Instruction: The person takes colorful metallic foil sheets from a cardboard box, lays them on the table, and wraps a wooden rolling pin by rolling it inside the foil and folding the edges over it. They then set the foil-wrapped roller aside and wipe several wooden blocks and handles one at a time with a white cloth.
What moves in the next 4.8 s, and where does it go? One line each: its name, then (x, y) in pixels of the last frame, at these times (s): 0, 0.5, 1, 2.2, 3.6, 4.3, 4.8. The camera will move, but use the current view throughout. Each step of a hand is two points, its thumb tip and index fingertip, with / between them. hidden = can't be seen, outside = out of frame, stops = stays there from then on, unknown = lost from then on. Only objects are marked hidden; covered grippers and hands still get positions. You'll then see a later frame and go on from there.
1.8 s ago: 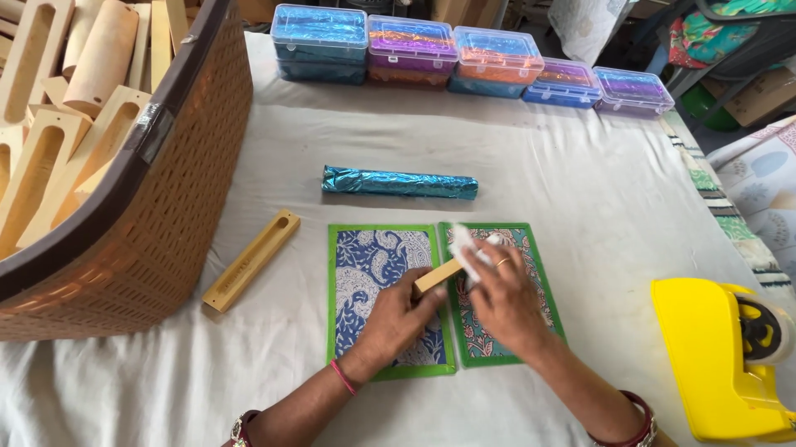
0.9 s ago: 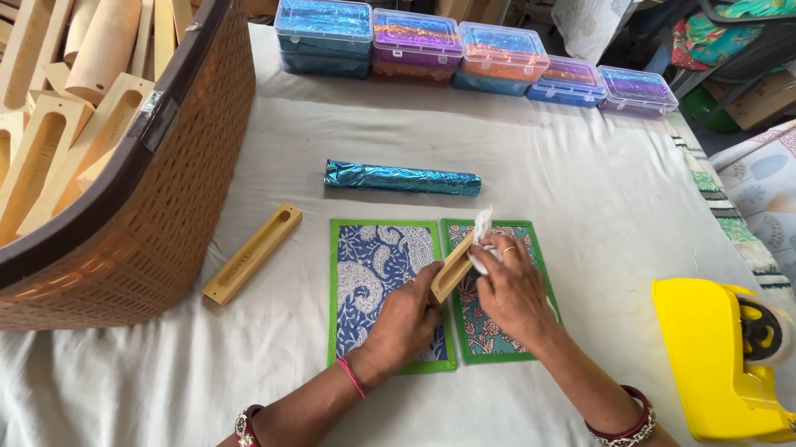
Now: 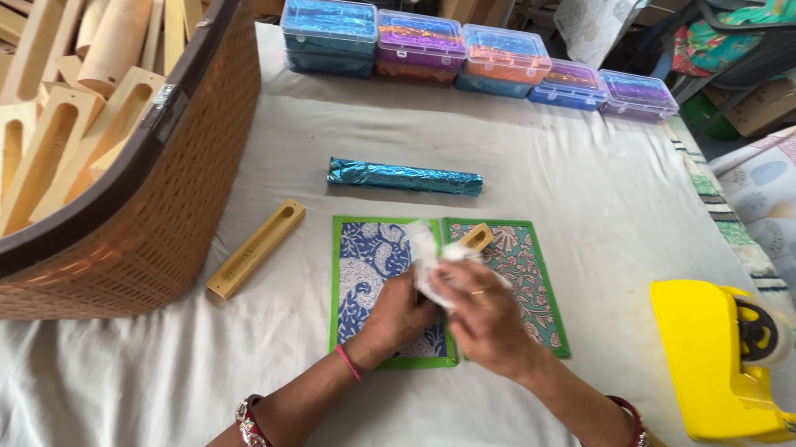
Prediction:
white cloth: (438, 264) (477, 236) (466, 222) (506, 224) (485, 243) (482, 252) (429, 291)
slotted wooden block: (460, 253) (453, 257) (436, 253) (466, 269) (447, 281) (430, 275) (431, 260)
left hand: (437, 299)/(436, 268) (437, 288)/(426, 247) (423, 270)/(427, 263) (434, 279)/(448, 270) (435, 269)/(447, 301) (419, 260)/(429, 295) (396, 248)/(435, 265)
right hand: (454, 311)/(438, 276) (482, 272)/(480, 234) (464, 269)/(464, 223) (501, 263)/(496, 218) (491, 268)/(494, 229) (463, 281)/(458, 252) (436, 321)/(418, 301)

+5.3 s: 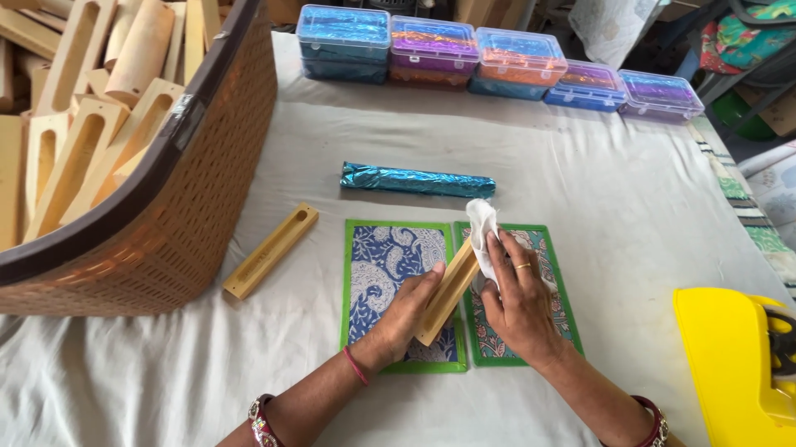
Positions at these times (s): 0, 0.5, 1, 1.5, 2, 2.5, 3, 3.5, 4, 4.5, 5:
white cloth: (484, 238) (469, 284) (460, 309) (489, 238) (455, 260) (483, 244) (447, 303) (483, 258) (464, 296) (490, 253) (481, 249)
slotted wooden block: (449, 291) (432, 280) (422, 268) (452, 304) (440, 281) (444, 293) (441, 265) (441, 286) (439, 278) (440, 286) (445, 301)
left hand: (441, 266)/(456, 296) (426, 255)/(443, 270) (412, 258)/(432, 264) (462, 287)/(474, 299) (424, 261)/(447, 281) (444, 272)/(456, 290) (416, 254)/(442, 260) (437, 267)/(454, 280) (426, 261)/(444, 287) (424, 259)/(438, 277) (466, 298)/(455, 296)
right hand: (491, 283)/(492, 236) (482, 317)/(465, 291) (451, 347)/(435, 338) (504, 278)/(485, 251) (473, 303)/(451, 273) (490, 280)/(483, 238) (452, 340)/(428, 319) (497, 280)/(489, 249) (457, 330)/(439, 303) (495, 281)/(481, 259) (491, 281)/(476, 252)

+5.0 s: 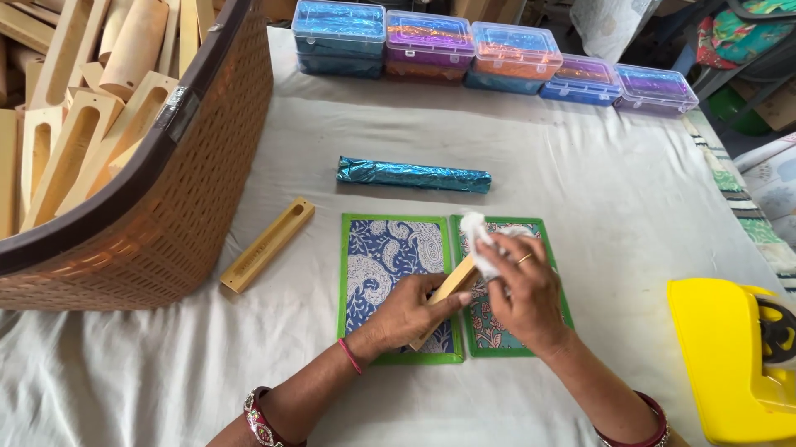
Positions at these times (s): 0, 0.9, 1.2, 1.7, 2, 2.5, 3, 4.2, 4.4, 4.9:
white cloth: (483, 243) (440, 310) (501, 243) (440, 297) (454, 303) (604, 219) (579, 220) (484, 285) (493, 263) (457, 261)
slotted wooden block: (446, 296) (440, 259) (445, 286) (443, 263) (442, 303) (583, 212) hidden (597, 221) stops
slotted wooden block: (267, 245) (267, 245) (267, 245) (267, 245) (267, 245) (291, 230) (458, 278) (428, 291) (434, 271) (446, 264)
left hand: (467, 292)/(457, 290) (425, 246)/(443, 240) (452, 275)/(457, 267) (421, 251)/(447, 267) (433, 259)/(451, 290) (320, 224)/(291, 197) (455, 292)/(462, 252) (390, 295)/(382, 281) (404, 284)/(391, 272) (415, 285)/(403, 269)
right hand: (492, 276)/(478, 247) (447, 348)/(424, 325) (505, 269)/(494, 246) (454, 328)/(431, 309) (453, 323)/(449, 275) (592, 238)/(610, 213) (571, 229)/(597, 193) (502, 296)/(484, 289) (509, 286)/(495, 274) (459, 289)/(451, 254)

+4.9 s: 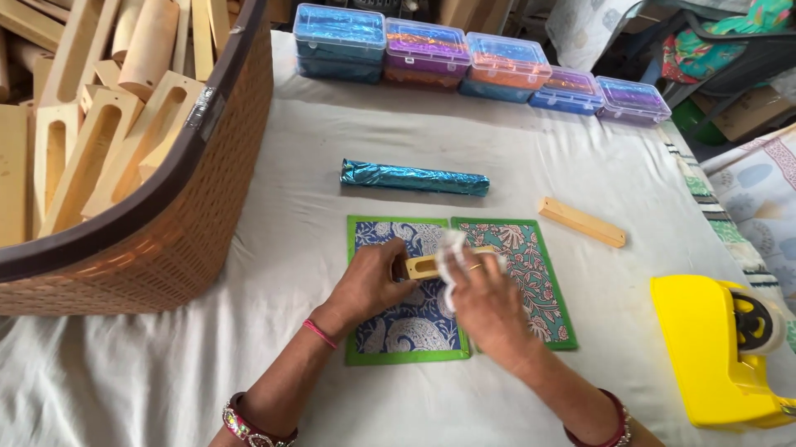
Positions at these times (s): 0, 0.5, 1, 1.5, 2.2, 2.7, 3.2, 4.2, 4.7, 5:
white cloth: (453, 261) (428, 267) (491, 251) (462, 246) (484, 247) (466, 244) (481, 268) (467, 252) (444, 251) (463, 277)
slotted wooden block: (448, 263) (459, 262) (453, 260) (450, 255) (447, 252) (453, 257) (441, 253) (427, 256) (427, 259) (422, 248)
left hand: (414, 285)/(401, 270) (417, 290)/(409, 273) (426, 272)/(407, 274) (423, 274)/(422, 258) (419, 270)/(416, 246) (433, 284)/(430, 257) (432, 267)/(426, 235) (430, 269)/(419, 252) (430, 271)/(422, 255) (411, 244)/(406, 254)
right hand: (455, 288)/(446, 254) (433, 303)/(426, 267) (490, 265)/(497, 247) (459, 276)/(464, 248) (489, 261)/(489, 236) (467, 277)/(466, 245) (470, 267)/(480, 259) (469, 272)/(464, 245) (454, 273)/(446, 236) (468, 259)/(468, 239)

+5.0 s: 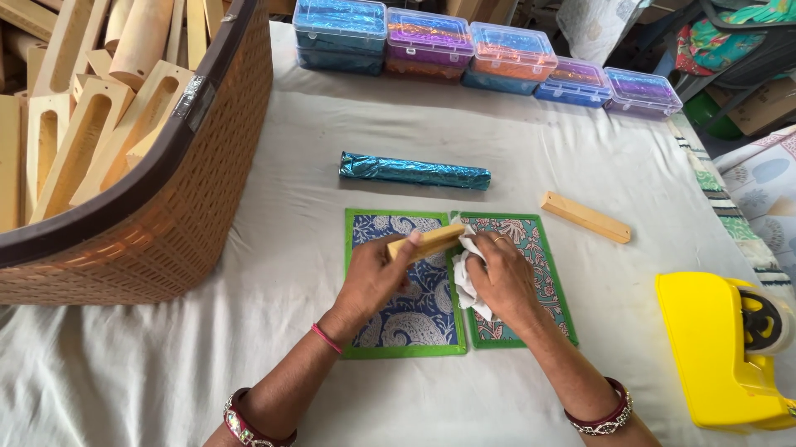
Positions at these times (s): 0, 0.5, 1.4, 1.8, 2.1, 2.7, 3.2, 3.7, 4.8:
white cloth: (468, 273) (446, 274) (428, 301) (441, 259) (473, 271) (482, 261) (434, 275) (474, 253) (424, 285)
slotted wooden block: (427, 242) (420, 250) (432, 253) (425, 261) (433, 253) (450, 257) (428, 235) (439, 260) (446, 240)
left hand: (416, 238)/(411, 247) (410, 232)/(426, 246) (407, 245)/(424, 246) (402, 254)/(423, 250) (397, 252)/(426, 244) (427, 256)/(437, 258) (411, 249)/(418, 240) (427, 253)/(440, 247) (402, 238)/(427, 239)
right hand: (474, 256)/(474, 235) (448, 272)/(443, 246) (430, 300)/(420, 270) (452, 277)/(444, 240) (479, 248)/(475, 228) (479, 247)/(487, 221) (435, 306)/(426, 276) (478, 265)/(471, 239) (432, 308)/(417, 289)

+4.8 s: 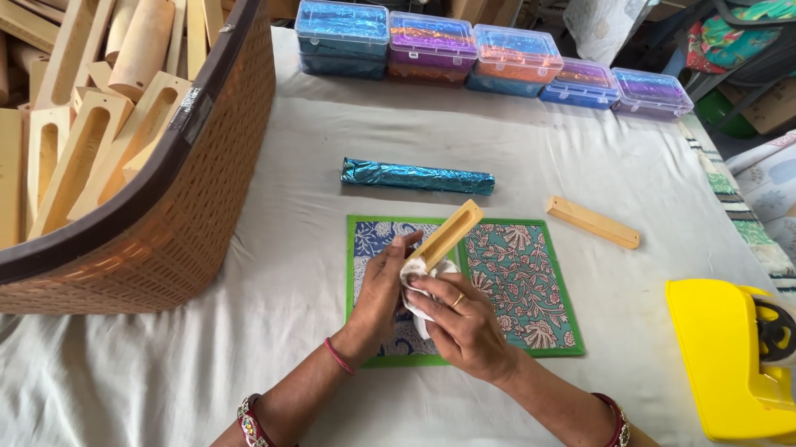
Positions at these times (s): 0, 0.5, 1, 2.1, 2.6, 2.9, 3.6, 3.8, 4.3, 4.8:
white cloth: (423, 286) (482, 258) (472, 250) (413, 303) (468, 258) (437, 257) (459, 263) (457, 265) (417, 290) (431, 284)
slotted wooden block: (444, 240) (454, 257) (439, 274) (423, 247) (433, 271) (422, 267) (425, 279) (421, 274) (425, 258) (426, 263)
left hand: (399, 238)/(425, 239) (423, 252)/(439, 274) (417, 247)/(441, 263) (397, 241)/(423, 265) (423, 257)/(437, 262) (409, 252)/(425, 255) (411, 245)/(427, 259) (397, 237)/(421, 252) (391, 231)/(425, 246) (417, 253)/(424, 268)
right hand: (431, 309)/(415, 290) (493, 245)/(489, 218) (471, 254)/(473, 225) (419, 327)/(403, 321) (471, 253)/(469, 224) (442, 285)/(429, 259) (470, 259)/(456, 234) (467, 264)/(450, 238) (416, 330)/(401, 318) (435, 293)/(424, 257)

